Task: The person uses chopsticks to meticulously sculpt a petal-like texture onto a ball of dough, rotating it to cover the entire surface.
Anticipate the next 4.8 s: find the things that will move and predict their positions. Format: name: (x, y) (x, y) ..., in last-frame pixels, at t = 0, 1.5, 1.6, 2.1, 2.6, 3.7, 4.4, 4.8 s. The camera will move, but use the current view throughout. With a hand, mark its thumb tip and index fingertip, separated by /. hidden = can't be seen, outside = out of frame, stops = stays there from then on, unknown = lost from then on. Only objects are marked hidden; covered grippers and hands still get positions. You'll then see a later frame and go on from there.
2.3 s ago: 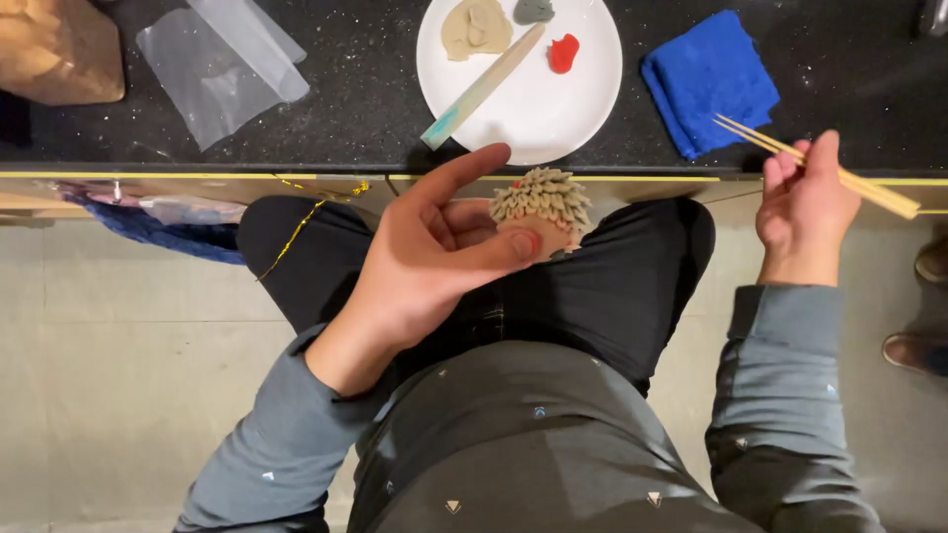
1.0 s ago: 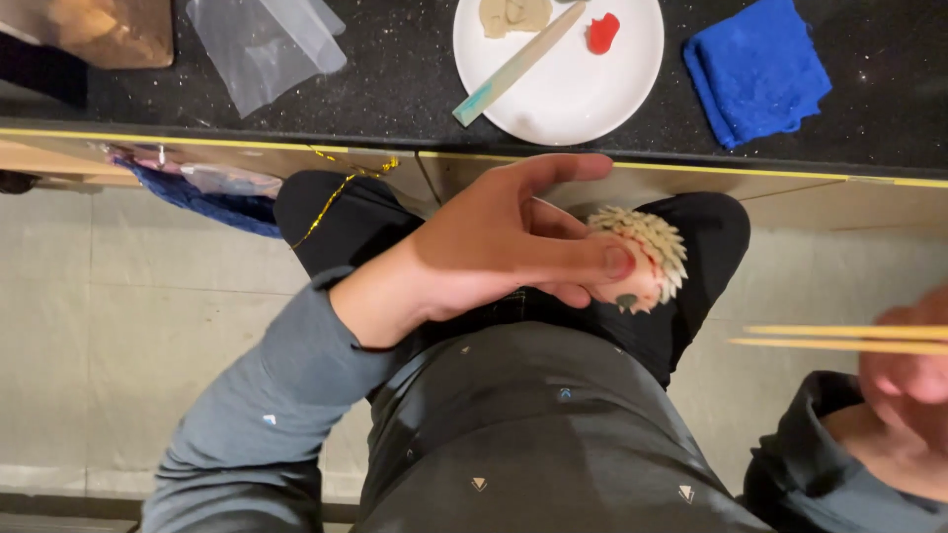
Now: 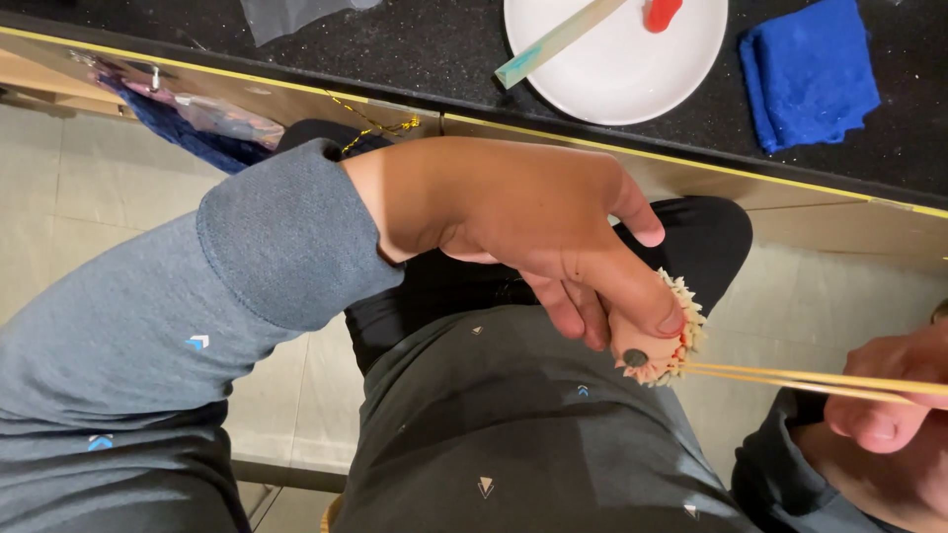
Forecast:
petal-textured dough ball: (656, 329) (650, 331) (649, 331) (644, 318) (654, 268) (648, 294) (642, 297) (640, 301)
pair of wooden chopsticks: (867, 386) (847, 382) (846, 385) (861, 393) (858, 344) (840, 345) (830, 341) (828, 343)
left hand: (674, 329)/(650, 242) (665, 335)/(645, 269) (664, 335)/(644, 268) (657, 315)/(644, 247) (670, 250)/(638, 197) (675, 283)/(637, 225) (666, 289)/(631, 230) (655, 298)/(635, 234)
right hand: outside/(891, 435) (930, 406)/(902, 404) (931, 412)/(890, 410) (878, 424)/(921, 424) (942, 376)/(884, 385) (939, 354)/(888, 333) (924, 327)/(861, 332) (906, 317)/(837, 360)

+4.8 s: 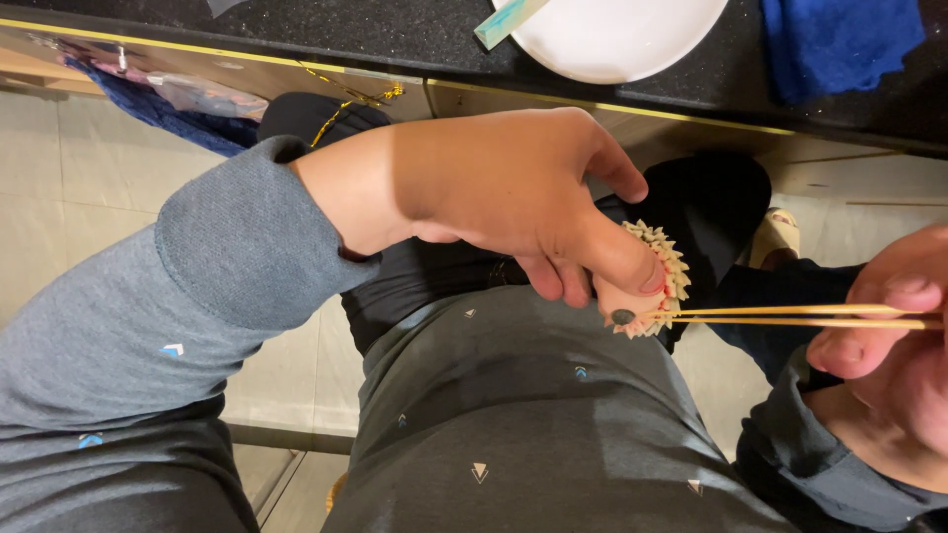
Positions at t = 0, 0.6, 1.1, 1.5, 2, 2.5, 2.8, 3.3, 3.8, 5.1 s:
petal-textured dough ball: (641, 281) (638, 290) (639, 287) (637, 281) (636, 275) (652, 203) (642, 113) (753, 48) outside outside
pair of wooden chopsticks: (856, 315) (850, 328) (851, 336) (845, 344) (861, 346) (930, 150) (921, 159) (862, 180) outside outside
left hand: (654, 284)/(639, 203) (653, 297)/(636, 214) (649, 287)/(639, 210) (647, 283)/(635, 201) (646, 273)/(633, 198) (655, 196)/(638, 138) (630, 106)/(622, 64) (714, 34)/(722, 61) outside outside
right hand: outside/(865, 333) outside/(852, 356) (925, 337)/(862, 381) (895, 331)/(879, 379) (904, 323)/(922, 371) outside outside/(922, 133) (870, 141)/(850, 147) outside outside

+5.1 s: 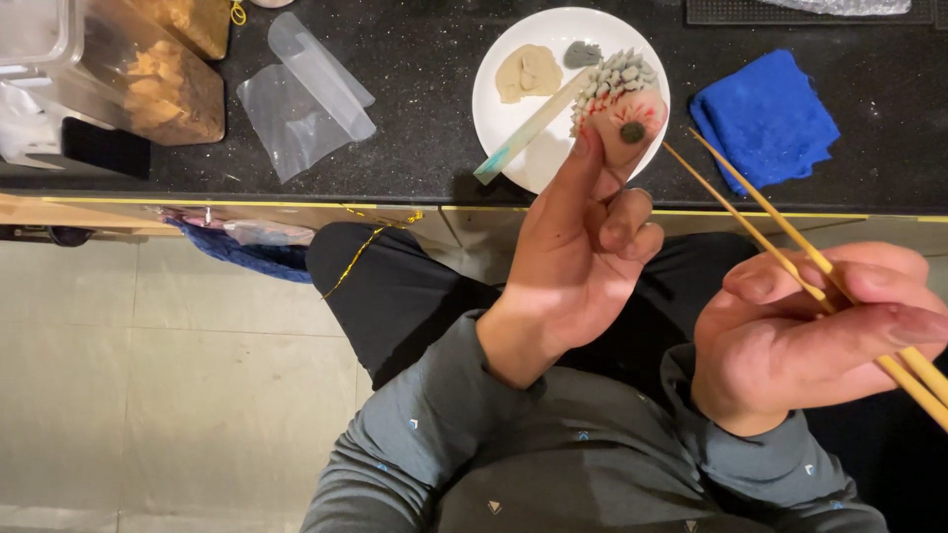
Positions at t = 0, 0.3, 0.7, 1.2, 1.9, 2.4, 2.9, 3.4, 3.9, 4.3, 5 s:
petal-textured dough ball: (619, 107) (624, 107) (628, 110) (634, 109) (636, 112) (619, 114) (623, 137) (617, 140) (617, 142) stops
pair of wooden chopsticks: (829, 286) (826, 283) (826, 283) (820, 280) (820, 278) (837, 270) (844, 274) (848, 272) (842, 268) (839, 265) (835, 267)
left hand: (590, 136)/(600, 142) (593, 141)/(614, 140) (596, 140)/(629, 129) (602, 140)/(628, 151) (600, 140)/(631, 149) (581, 149)/(628, 118) (589, 174)/(650, 117) (585, 180)/(645, 111) (588, 181)/(647, 121) (588, 182)/(648, 118) (590, 185)/(652, 127)
right hand: (921, 328)/(854, 279) (920, 318)/(854, 286) (927, 329)/(852, 290) (920, 326)/(849, 289) (916, 324)/(846, 281) (932, 269)/(874, 269) outside/(908, 264) outside/(902, 266) outside/(899, 260) outside/(894, 259) (936, 247)/(897, 251)

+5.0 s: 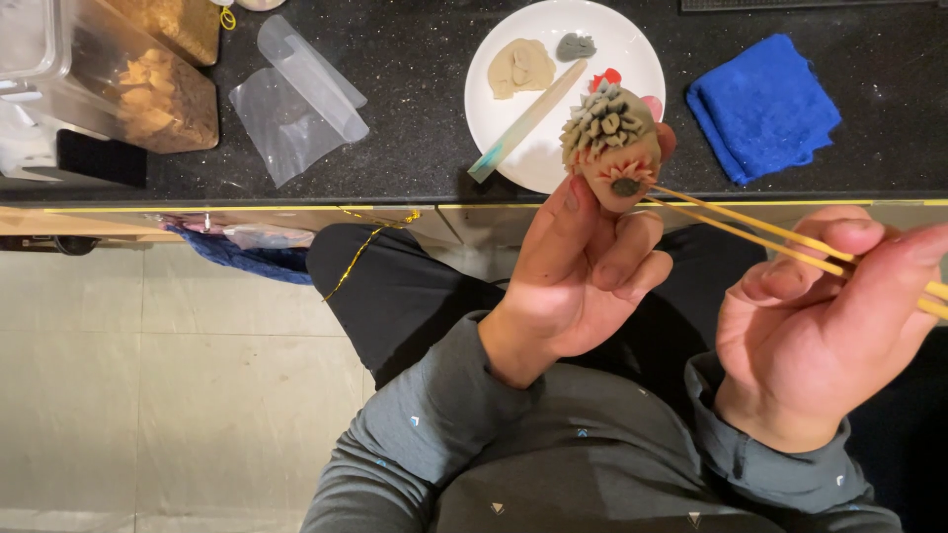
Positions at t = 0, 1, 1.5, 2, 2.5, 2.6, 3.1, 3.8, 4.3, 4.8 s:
petal-textured dough ball: (612, 144) (613, 144) (615, 139) (615, 139) (599, 159) (589, 172) (599, 196) (574, 167) (671, 114) (681, 129)
pair of wooden chopsticks: (834, 261) (835, 267) (837, 276) (844, 272) outside (945, 197) (887, 235) (761, 317) (936, 295) (909, 364)
left hand: (581, 184)/(643, 122) (584, 185)/(644, 119) (586, 182)/(645, 127) (588, 183)/(647, 130) (586, 200)/(596, 143) (583, 199)/(572, 136) (593, 220)/(575, 168) (561, 192)/(574, 181) (647, 158)/(690, 113) (656, 177)/(720, 110)
right hand: (937, 239)/(898, 242) outside/(892, 266) outside/(862, 276) outside/(865, 269) outside outside/(938, 173) (903, 208)/(881, 213) (687, 267)/(675, 255) outside/(943, 334) outside

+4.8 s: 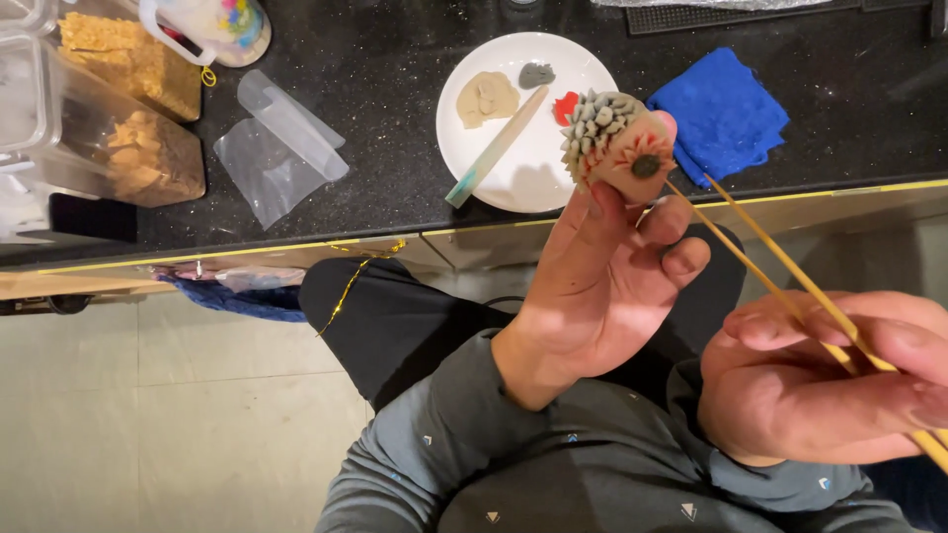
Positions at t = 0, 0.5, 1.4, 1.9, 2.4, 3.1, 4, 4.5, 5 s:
petal-textured dough ball: (618, 147) (613, 149) (606, 151) (564, 140) (572, 156) (520, 150) (554, 183) (554, 187) (549, 196)
pair of wooden chopsticks: (841, 339) (839, 344) (822, 335) (868, 303) (768, 288) (824, 272) (824, 257) (812, 251) (795, 246)
left hand: (600, 191)/(652, 127) (600, 194)/(642, 128) (595, 195)/(640, 131) (557, 189)/(586, 123) (575, 201)/(566, 117) (522, 196)/(535, 127) (556, 234)/(555, 136) (571, 232)/(547, 136) (577, 240)/(527, 137)
right hand: (938, 416)/(894, 330) (933, 420)/(887, 330) (913, 400)/(862, 316) (893, 282)/(828, 332) (679, 257)/(666, 274) (871, 240)/(814, 252) (914, 238)/(889, 233) (904, 225)/(851, 232) (880, 215)/(831, 223)

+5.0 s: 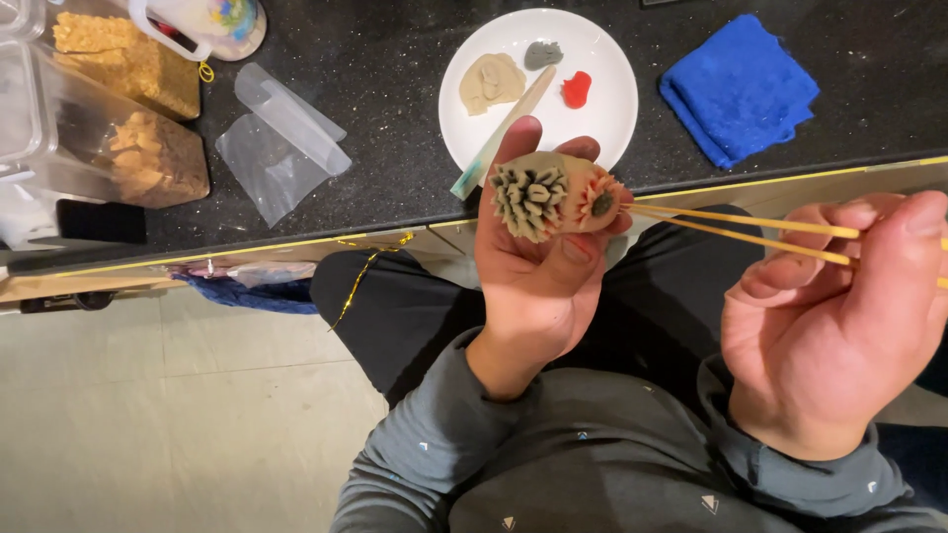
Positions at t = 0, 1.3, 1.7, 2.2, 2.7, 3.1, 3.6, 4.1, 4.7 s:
petal-textured dough ball: (555, 195) (482, 181) (481, 183) (512, 221) (504, 231) (439, 230) (470, 228) (484, 241) (485, 241)
pair of wooden chopsticks: (829, 244) (719, 157) (733, 171) (759, 208) (769, 229) (700, 232) (716, 237) (728, 236) (720, 236)
left hand: (586, 244)/(531, 130) (506, 186)/(475, 160) (506, 191)/(489, 167) (542, 244)/(507, 191) (536, 249)/(495, 199) (471, 249)/(432, 196) (505, 247)/(464, 203) (520, 260)/(477, 210) (522, 259)/(475, 211)
right hand: (933, 212)/(873, 219) (679, 123)/(664, 138) (708, 133)/(686, 149) (803, 166)/(758, 186) (817, 185)/(763, 216) (712, 189)/(660, 212) (751, 199)/(708, 222) (774, 198)/(728, 212) (762, 199)/(721, 215)

